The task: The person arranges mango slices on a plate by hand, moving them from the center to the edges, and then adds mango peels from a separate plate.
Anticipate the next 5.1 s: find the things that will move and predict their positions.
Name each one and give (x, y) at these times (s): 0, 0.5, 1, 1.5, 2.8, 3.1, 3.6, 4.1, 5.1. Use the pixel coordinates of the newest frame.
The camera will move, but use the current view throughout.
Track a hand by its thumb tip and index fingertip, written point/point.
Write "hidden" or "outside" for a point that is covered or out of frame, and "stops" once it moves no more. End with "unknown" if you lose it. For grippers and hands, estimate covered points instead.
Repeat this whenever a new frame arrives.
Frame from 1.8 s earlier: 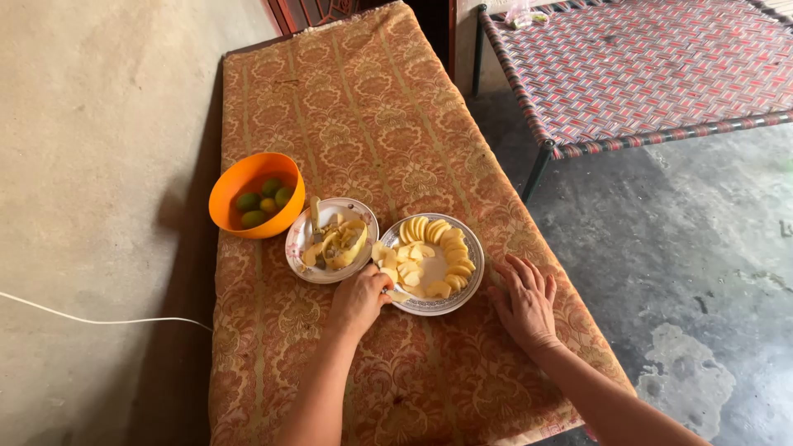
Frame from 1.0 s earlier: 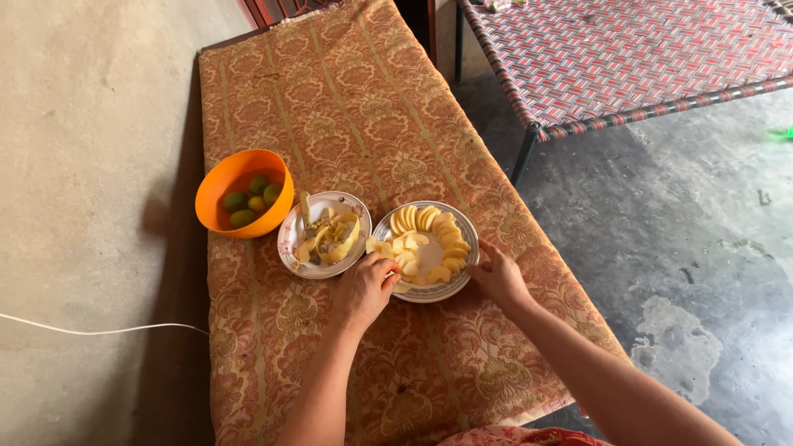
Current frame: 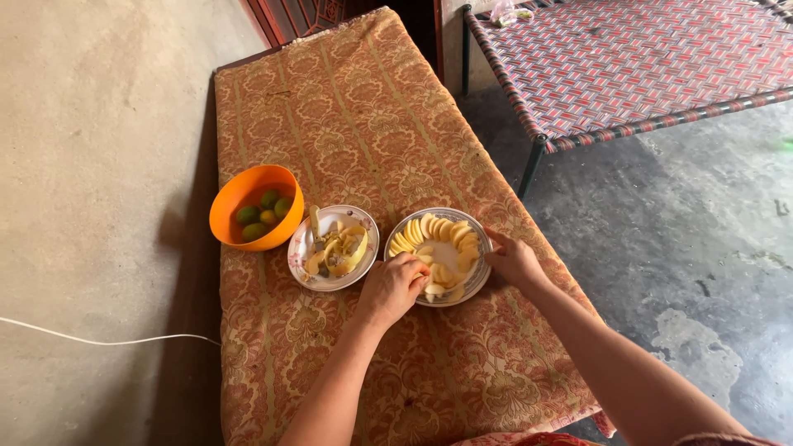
left hand: (426, 280)/(421, 276) (457, 288)/(453, 275) (480, 284)/(467, 271) (464, 284)/(460, 278) (442, 244)/(443, 232) (444, 245)/(443, 228) (455, 244)/(452, 237) (455, 242)/(453, 237) (438, 238)/(447, 222)
right hand: (486, 258)/(487, 229) (483, 260)/(493, 237) (486, 258)/(487, 230) (484, 255)/(486, 228) (476, 238)/(480, 226) (467, 236)/(472, 229) stops

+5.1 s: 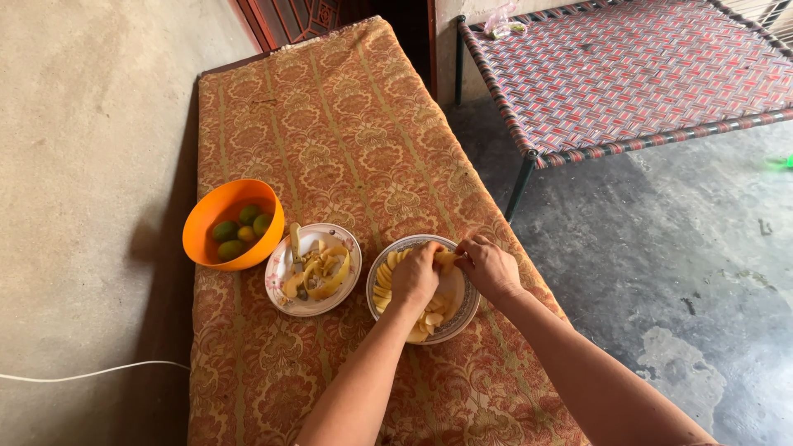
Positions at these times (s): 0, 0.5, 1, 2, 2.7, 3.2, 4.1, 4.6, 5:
pale yellow fruit slice: hidden hidden hidden hidden hidden hidden (410, 270) (443, 266) hidden
left hand: (426, 264)/(435, 248) (421, 262)/(422, 249) (406, 272)/(406, 265) (392, 291)/(397, 285) (405, 269)/(400, 265) (397, 283)/(396, 276) (409, 260)/(409, 257) (440, 260)/(439, 255) (445, 249)/(444, 246)
right hand: (456, 261)/(460, 252) (456, 260)/(461, 250) (473, 296)/(488, 258) (472, 314)/(484, 271) (465, 314)/(481, 271) (462, 315)/(477, 271) (464, 314)/(480, 271) stops

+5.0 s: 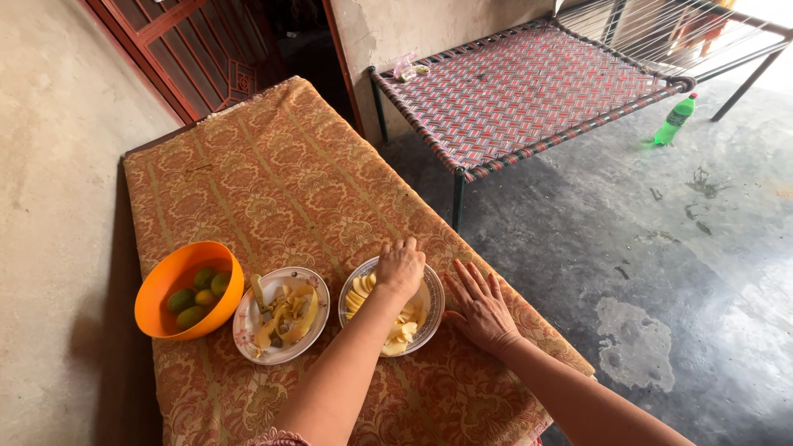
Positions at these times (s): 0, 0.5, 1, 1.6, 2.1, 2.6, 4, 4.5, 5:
left hand: (411, 263)/(410, 260) (411, 264)/(410, 259) (405, 268)/(400, 263) (392, 310)/(393, 306) (397, 319)/(399, 312) (402, 284)/(401, 285) (411, 279)/(403, 284) (408, 279)/(411, 286) (416, 280)/(409, 280)

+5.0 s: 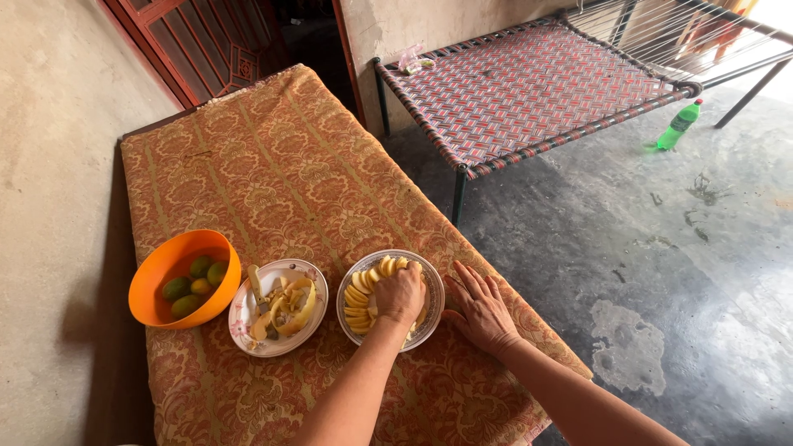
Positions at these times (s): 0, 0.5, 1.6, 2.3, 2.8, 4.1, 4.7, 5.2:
pale yellow fruit slice: hidden hidden hidden (390, 298) (419, 289) stops
left hand: (416, 278)/(408, 277) (396, 271)/(390, 276) (397, 311)/(389, 305) (390, 295)/(386, 292) (404, 283)/(404, 284) (398, 295)/(401, 298) (407, 295)/(405, 300) (379, 281)/(381, 281)
right hand: (443, 311)/(448, 273) (443, 313)/(449, 274) (444, 312)/(451, 274) (446, 313)/(451, 277) (426, 292)/(427, 265) (427, 286)/(431, 274) (428, 289)/(435, 277) (448, 293)/(447, 276)

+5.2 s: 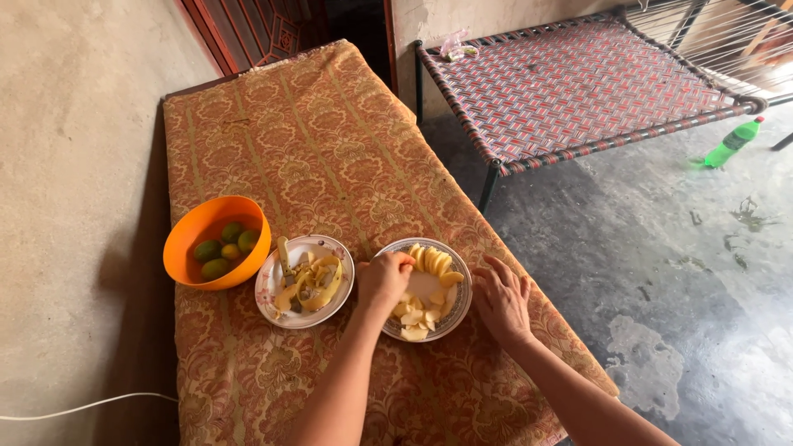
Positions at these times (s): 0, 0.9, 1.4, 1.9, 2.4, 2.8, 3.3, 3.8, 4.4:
pale yellow fruit slice: hidden hidden hidden hidden (416, 322) (408, 305) (445, 286) stops
left hand: (407, 266)/(408, 267) (427, 293)/(426, 291) (417, 322)/(415, 311) (420, 353)/(419, 315) (417, 324)/(412, 321) (406, 305)/(406, 294) (435, 287)/(441, 281) (424, 284)/(429, 286) (431, 297)/(428, 293)
right hand: (476, 287)/(477, 270) (480, 296)/(482, 271) (479, 295)/(482, 272) (476, 296)/(480, 273) (476, 297)/(479, 273) (479, 297)/(482, 273) (451, 296)/(455, 288) (463, 283)/(467, 282) (463, 288)/(469, 288)

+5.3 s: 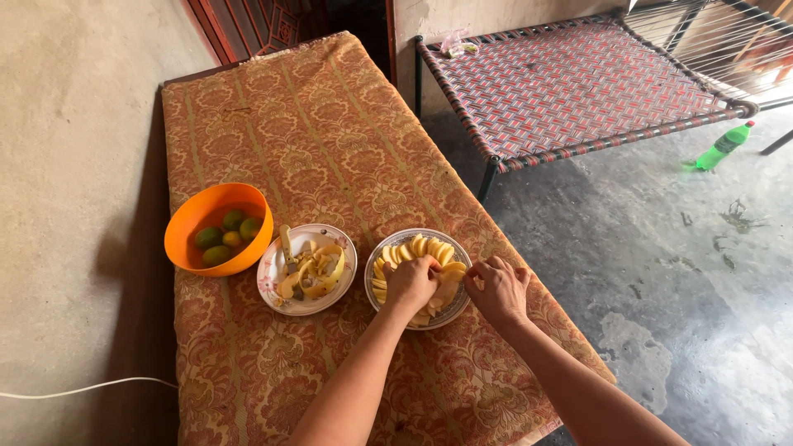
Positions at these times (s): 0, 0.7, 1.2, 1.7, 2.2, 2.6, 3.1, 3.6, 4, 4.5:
pale yellow fruit slice: (449, 275) (450, 269) (452, 266) (451, 261) stops
left hand: (437, 278)/(435, 274) (428, 272)/(430, 267) (421, 276)/(422, 276) (426, 265)/(429, 267) (432, 266)/(429, 274) (431, 272)/(432, 277) (431, 269)/(433, 275) (435, 258)/(435, 262) (440, 257)/(438, 261) (426, 251)/(426, 254)
right hand: (465, 279)/(471, 278) (463, 267)/(465, 260) (456, 270)/(461, 256) (457, 264)/(460, 255) (460, 255)/(460, 248) (462, 257)/(466, 249) (459, 260)/(465, 252) (459, 265)/(464, 255) (461, 264)/(465, 256) (458, 257)/(465, 250)

